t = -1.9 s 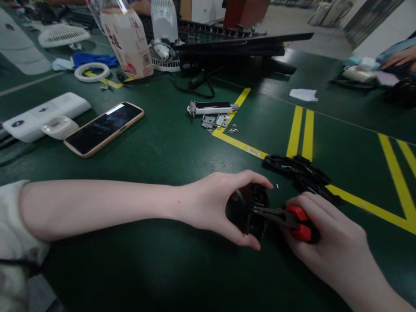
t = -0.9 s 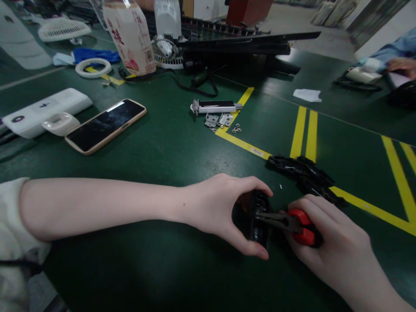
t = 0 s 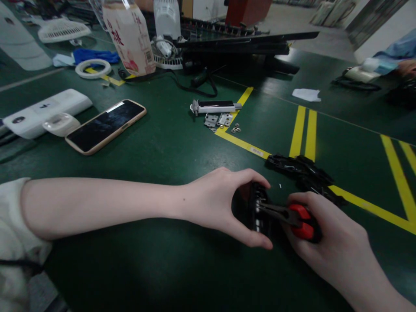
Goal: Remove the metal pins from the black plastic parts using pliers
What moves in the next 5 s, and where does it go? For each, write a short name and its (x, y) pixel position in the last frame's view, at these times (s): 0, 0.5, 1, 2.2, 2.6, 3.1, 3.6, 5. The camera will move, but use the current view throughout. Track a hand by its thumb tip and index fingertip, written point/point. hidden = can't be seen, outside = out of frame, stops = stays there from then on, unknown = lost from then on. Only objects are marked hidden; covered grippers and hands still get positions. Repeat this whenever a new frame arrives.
left hand: (261, 246)/(273, 190) (258, 245)/(273, 191) (268, 255)/(278, 191) (262, 244)/(274, 189) (259, 249)/(273, 194) (266, 248)/(279, 183) (271, 253)/(277, 187) (260, 245)/(272, 190)
right hand: (284, 219)/(281, 204) (289, 219)/(287, 175) (287, 218)/(307, 166) (286, 220)/(285, 197) (288, 220)/(289, 216) (286, 219)/(289, 218) (285, 220)/(288, 216) (290, 220)/(283, 209)

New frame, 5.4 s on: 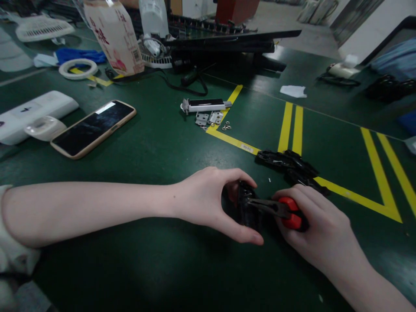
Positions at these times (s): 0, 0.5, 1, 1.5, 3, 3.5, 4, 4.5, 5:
red-handled needle-nose pliers: (285, 211) (286, 212) (284, 212) (285, 212) hidden hidden hidden (334, 289) (324, 302)
black plastic part with metal pins: (248, 206) (249, 200) (247, 207) (248, 202) (242, 203) (241, 203) (239, 210) (238, 218) (247, 225)
left hand: (254, 244)/(258, 189) (253, 233)/(266, 180) (259, 249)/(261, 191) (255, 240)/(265, 184) (247, 235)/(256, 186) (242, 231)/(256, 181) (246, 247)/(254, 190) (243, 268)/(247, 193) (245, 264)/(251, 190)

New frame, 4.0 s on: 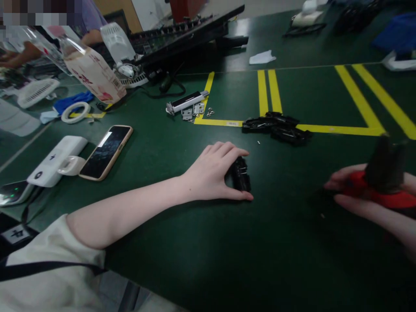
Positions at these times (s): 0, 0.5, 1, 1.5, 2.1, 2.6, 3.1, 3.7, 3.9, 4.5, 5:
red-handled needle-nose pliers: hidden (332, 205) (329, 218) (313, 207) (307, 206) (327, 199) (332, 207) (319, 210) (317, 212) (314, 215) (309, 217)
black plastic part with metal pins: (241, 175) (243, 182) (251, 184) (258, 182) (253, 183) (246, 182) (245, 183) (239, 189) (240, 189) (241, 184) (240, 188)
left hand: (254, 200)/(248, 155) (257, 216)/(245, 161) (258, 213)/(247, 157) (267, 204)/(270, 188) (256, 184)/(262, 177) (251, 198)/(262, 165) (250, 195)/(255, 177) (250, 203)/(251, 187) (251, 202)/(251, 188) (255, 203)/(256, 181) (256, 212)/(252, 190)

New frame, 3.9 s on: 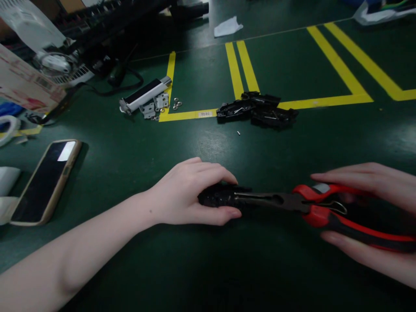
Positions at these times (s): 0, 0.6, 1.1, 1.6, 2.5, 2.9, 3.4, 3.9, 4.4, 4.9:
red-handled needle-nose pliers: (313, 205) (310, 209) (306, 213) (305, 213) (306, 214) (309, 213) (307, 213) stops
left hand: (238, 212)/(236, 191) (242, 215)/(240, 183) (245, 227)/(237, 194) (244, 222)/(237, 194) (245, 220)/(239, 193) (248, 225)/(239, 195) (248, 226)/(238, 196) (247, 230)/(237, 196) (249, 231)/(238, 196) (243, 221)/(237, 188)
right hand: (316, 221)/(313, 181) (314, 234)/(309, 188) (313, 238)/(307, 191) (308, 237)/(305, 194) (312, 239)/(299, 194) (313, 235)/(302, 192) (315, 235)/(302, 191) (314, 236)/(301, 191) (314, 236)/(300, 191) (318, 238)/(303, 194)

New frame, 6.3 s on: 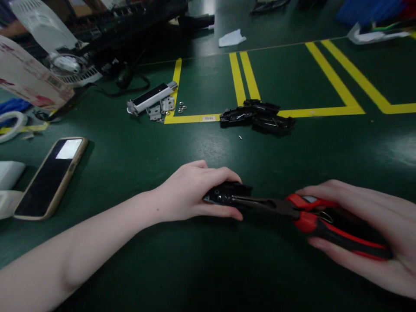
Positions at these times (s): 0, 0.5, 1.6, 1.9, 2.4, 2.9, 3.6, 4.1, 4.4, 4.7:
red-handled needle-nose pliers: (303, 213) (304, 217) (305, 220) (300, 214) (301, 211) (320, 223) (324, 227) (324, 228) (327, 229) (327, 228)
black plastic part with metal pins: (226, 195) (226, 198) (227, 199) (226, 198) (230, 203) (248, 225) (251, 229) (249, 222) stops
left hand: (244, 223)/(240, 190) (250, 226)/(240, 198) (249, 228)/(239, 198) (250, 228)/(239, 197) (257, 232)/(241, 200) (288, 263)/(255, 222) (294, 263)/(255, 225) (281, 264)/(262, 214) (277, 260)/(271, 207) (270, 251)/(272, 208)
right hand: (311, 235)/(298, 195) (307, 237)/(297, 193) (310, 239)/(302, 196) (307, 233)/(297, 190) (309, 225)/(299, 183) (311, 221)/(304, 196) (311, 222)/(300, 201) (314, 224)/(302, 203) (318, 226)/(302, 202) (317, 226)/(304, 205)

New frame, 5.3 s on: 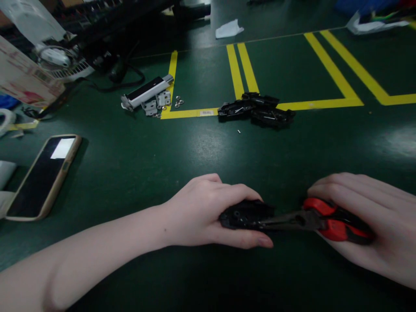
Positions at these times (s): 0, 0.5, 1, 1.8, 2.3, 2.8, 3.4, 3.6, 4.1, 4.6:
red-handled needle-nose pliers: (326, 221) (337, 219) (328, 211) (330, 215) stops
black plastic part with metal pins: (248, 217) (255, 211) (252, 205) (251, 210) stops
left hand: (276, 253)/(263, 209) (276, 248)/(269, 192) (272, 234)/(266, 189) (281, 242)/(261, 198) (274, 242)/(267, 197) (275, 248)/(266, 199) (275, 245)/(266, 199) stops
right hand: (319, 219)/(303, 198) (317, 214)/(311, 199) (313, 211)/(307, 192) (317, 212)/(307, 196) (317, 213)/(305, 196) (321, 214)/(306, 195) (323, 215)/(304, 193) (320, 213)/(301, 190) (319, 213)/(307, 157) (322, 215)/(303, 192)

